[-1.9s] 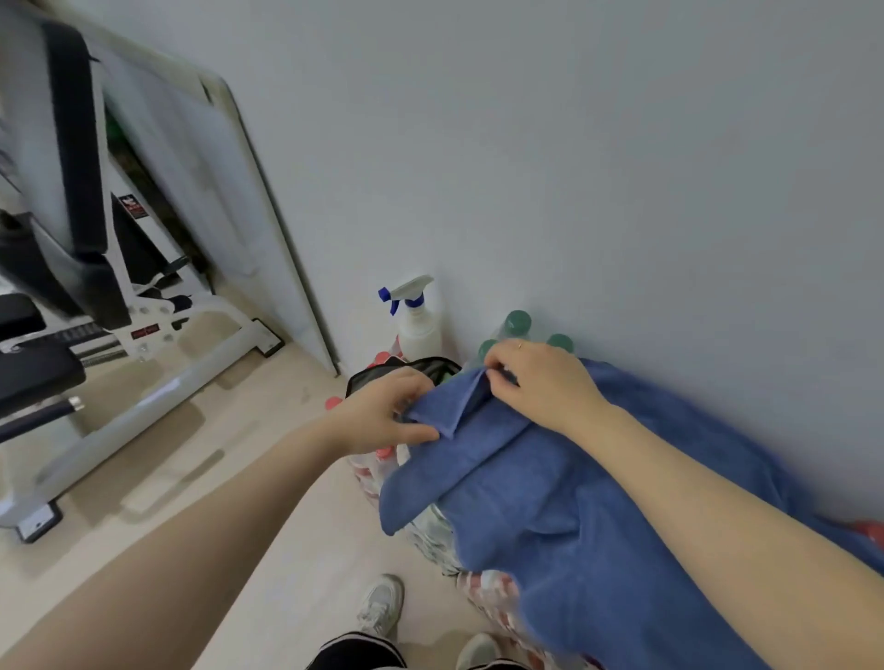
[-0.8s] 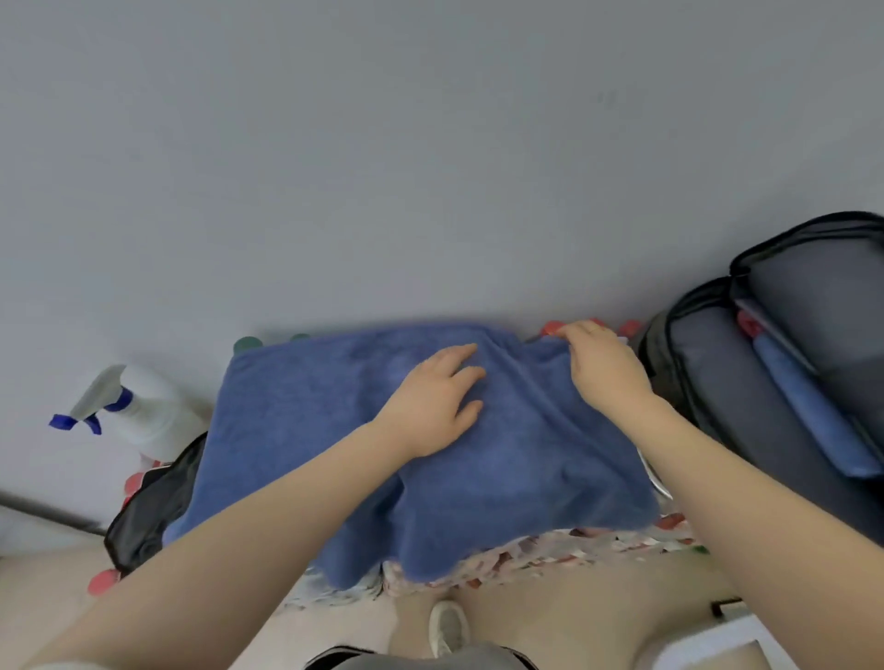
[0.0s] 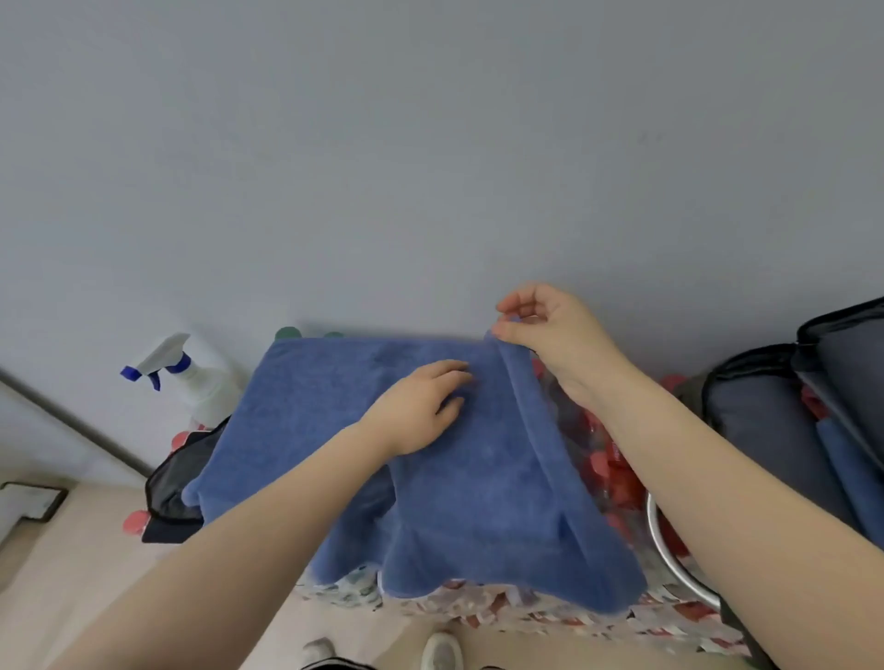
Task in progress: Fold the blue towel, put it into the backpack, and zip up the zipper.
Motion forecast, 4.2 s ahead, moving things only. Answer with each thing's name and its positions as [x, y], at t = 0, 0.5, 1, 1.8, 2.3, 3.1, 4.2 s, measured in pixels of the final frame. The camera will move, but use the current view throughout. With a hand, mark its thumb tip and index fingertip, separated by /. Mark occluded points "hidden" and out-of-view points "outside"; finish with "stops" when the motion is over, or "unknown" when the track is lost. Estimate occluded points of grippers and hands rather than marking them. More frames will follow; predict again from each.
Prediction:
blue towel: [421, 463] [345, 464] [348, 456] [281, 457] [260, 467] [280, 464] outside
left hand: [458, 394]/[474, 371] [242, 361]/[259, 351] [268, 369]/[283, 398] [202, 342]/[225, 365] [219, 336]/[233, 337] [157, 350]/[132, 362] [114, 569]/[131, 571]
right hand: [489, 329]/[497, 308] [278, 354]/[269, 348] [269, 383]/[265, 371] [252, 342]/[237, 346] [210, 335]/[206, 341] [340, 383]/[347, 413] outside

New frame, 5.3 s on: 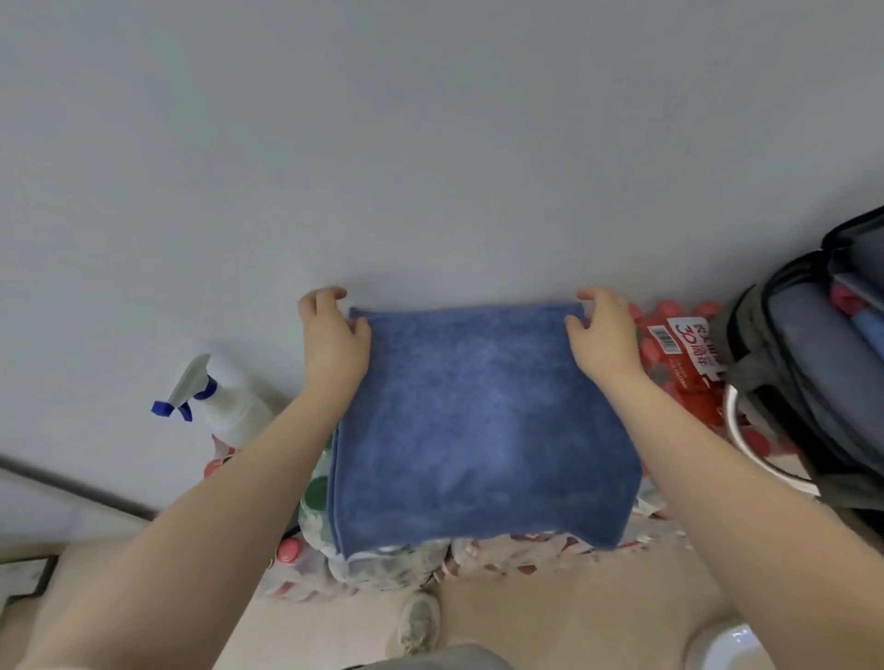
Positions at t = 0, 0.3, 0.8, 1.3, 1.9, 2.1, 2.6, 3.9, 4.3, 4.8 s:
blue towel: [481, 426] [480, 432] [482, 430] [489, 433] [486, 437] [489, 442] [503, 482] [490, 402] [487, 400] [475, 399]
left hand: [356, 315]/[345, 294] [324, 413]/[322, 394] [367, 523]/[363, 561] [364, 525]/[357, 545] [365, 534]/[365, 547] [390, 535]/[390, 540] [344, 602]/[342, 595] [360, 341]/[362, 366] [370, 346]/[361, 333] [477, 412]/[429, 332]
right hand: [574, 314]/[580, 294] [629, 413]/[624, 394] [632, 498]/[620, 504] [624, 525]/[621, 519] [622, 573]/[608, 543] [640, 567]/[631, 547] [707, 591]/[702, 601] [604, 330]/[593, 342] [575, 321]/[597, 308] [521, 371]/[521, 325]

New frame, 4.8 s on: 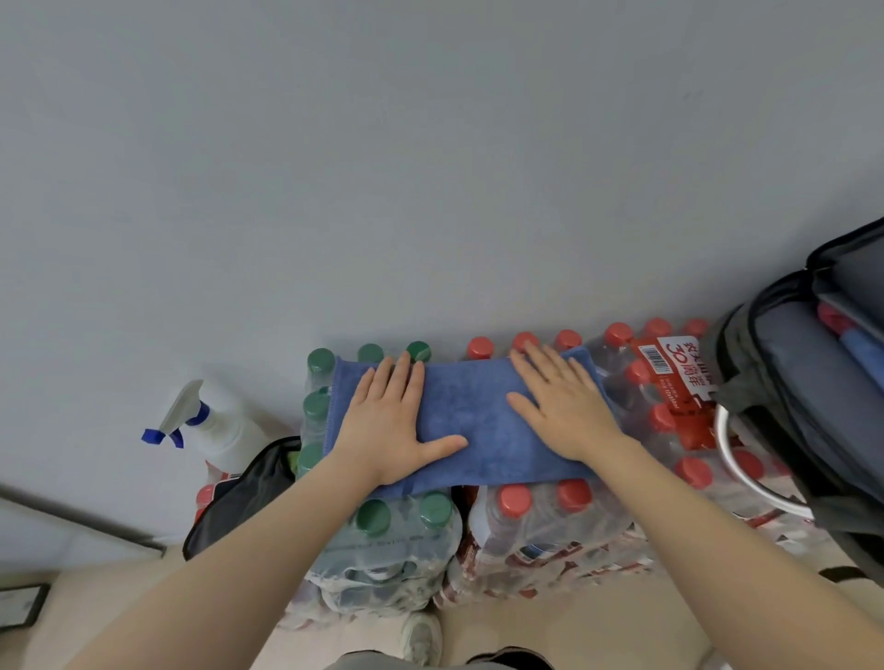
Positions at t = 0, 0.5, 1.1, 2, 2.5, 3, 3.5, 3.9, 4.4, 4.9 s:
blue towel: [467, 421] [475, 423] [547, 415] [502, 415] [498, 416] [520, 410] [556, 405] [561, 404] [553, 402] [614, 402]
left hand: [465, 438]/[419, 355] [547, 458]/[493, 370] [613, 424]/[592, 369] [472, 360]/[487, 341] [475, 378]/[450, 363] [506, 358]/[502, 360] [604, 446]/[581, 404] [614, 471]/[568, 352] [538, 506]/[571, 379] [609, 430]/[637, 361]
right hand: [510, 394]/[512, 347] [588, 403]/[603, 402] [641, 367]/[642, 367] [513, 418]/[521, 358] [525, 427]/[518, 356] [524, 426]/[517, 362] [573, 411]/[591, 364] [590, 431]/[588, 378] [602, 467]/[561, 405] [646, 414]/[626, 376]

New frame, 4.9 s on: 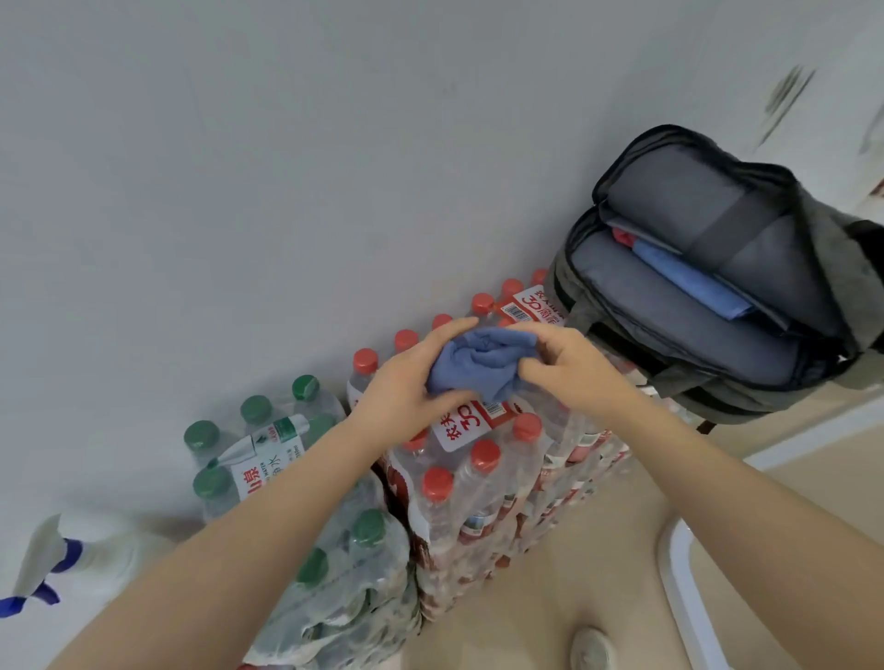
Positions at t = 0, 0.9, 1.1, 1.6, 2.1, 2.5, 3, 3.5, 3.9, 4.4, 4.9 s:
blue towel: [481, 362] [678, 291] [689, 281] [694, 270] [674, 275] hidden hidden hidden hidden hidden hidden
gray backpack: [725, 276] [828, 267] [845, 258] [854, 255] [855, 267] [791, 277] [808, 275] [798, 268] [819, 264] [793, 268] [794, 277]
left hand: [483, 387]/[484, 321] [638, 269]/[615, 226] [649, 266]/[637, 213] [752, 314]/[679, 259] [660, 311]/[636, 258] [609, 355]/[637, 306] [784, 326]/[781, 319] [832, 371]/[835, 302] [824, 314]/[839, 297] [825, 336]/[816, 310] [810, 378]/[804, 371]
right hand: [512, 362]/[483, 336] [747, 232]/[759, 145] [766, 205]/[777, 121] [780, 202]/[771, 136] [756, 244]/[733, 184] [662, 388]/[647, 343] [812, 396]/[820, 324] [853, 304]/[827, 294] [863, 293]/[875, 285] [828, 369]/[839, 384] [839, 392]/[852, 404]

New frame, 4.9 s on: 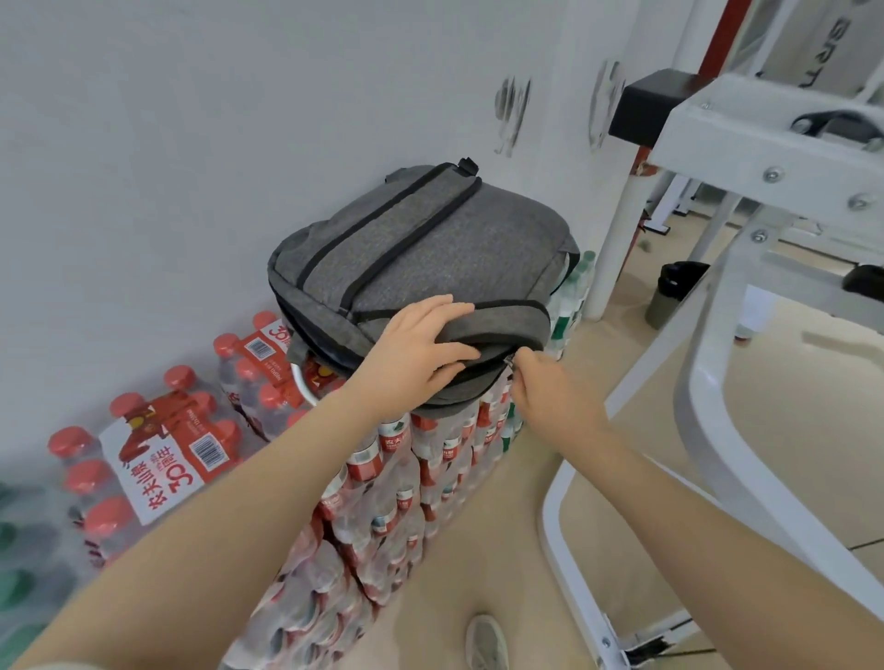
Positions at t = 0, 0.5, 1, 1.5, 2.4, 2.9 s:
gray backpack: [421, 276] [423, 288] [424, 283] [427, 280] [405, 282] [400, 275]
left hand: [462, 364]/[474, 356] [367, 380]/[392, 405] [354, 400]/[359, 400] [256, 308]/[258, 327] [245, 271]/[237, 266] [282, 265]/[271, 279]
right hand: [512, 366]/[522, 375] [382, 442]/[388, 430] [399, 383]/[396, 339] [362, 361]/[379, 338] [260, 275]/[262, 271] [289, 239]/[293, 235]

